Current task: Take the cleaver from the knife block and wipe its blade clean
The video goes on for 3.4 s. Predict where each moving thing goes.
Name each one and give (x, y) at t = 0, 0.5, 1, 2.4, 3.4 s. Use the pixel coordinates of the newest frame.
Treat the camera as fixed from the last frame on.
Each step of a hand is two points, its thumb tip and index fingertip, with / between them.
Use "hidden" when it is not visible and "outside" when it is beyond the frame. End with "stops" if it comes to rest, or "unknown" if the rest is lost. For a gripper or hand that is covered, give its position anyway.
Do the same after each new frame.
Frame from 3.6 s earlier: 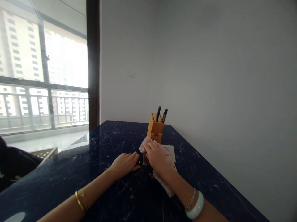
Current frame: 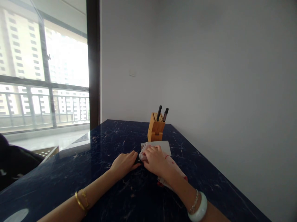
steel cleaver with black handle: (150, 152) (151, 151) (150, 151) (149, 151) (139, 153)
white cloth with red pattern: (167, 163) (168, 164) (168, 163) (169, 164) (173, 167)
left hand: (140, 164)/(135, 159) (140, 163)/(135, 160) (140, 164)/(135, 159) (140, 165)/(135, 159) (124, 161)/(122, 159)
right hand: (145, 159)/(144, 156) (146, 159)/(144, 160) (146, 159)/(144, 160) (148, 160)/(147, 160) (154, 152)/(153, 151)

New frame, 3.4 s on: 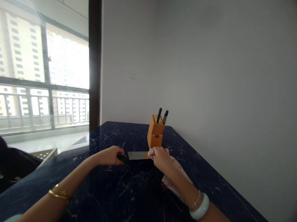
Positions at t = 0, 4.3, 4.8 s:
steel cleaver with black handle: (139, 155) (146, 158) (146, 158)
left hand: (124, 163)/(122, 162) (133, 163)/(129, 165) (133, 163)/(129, 165)

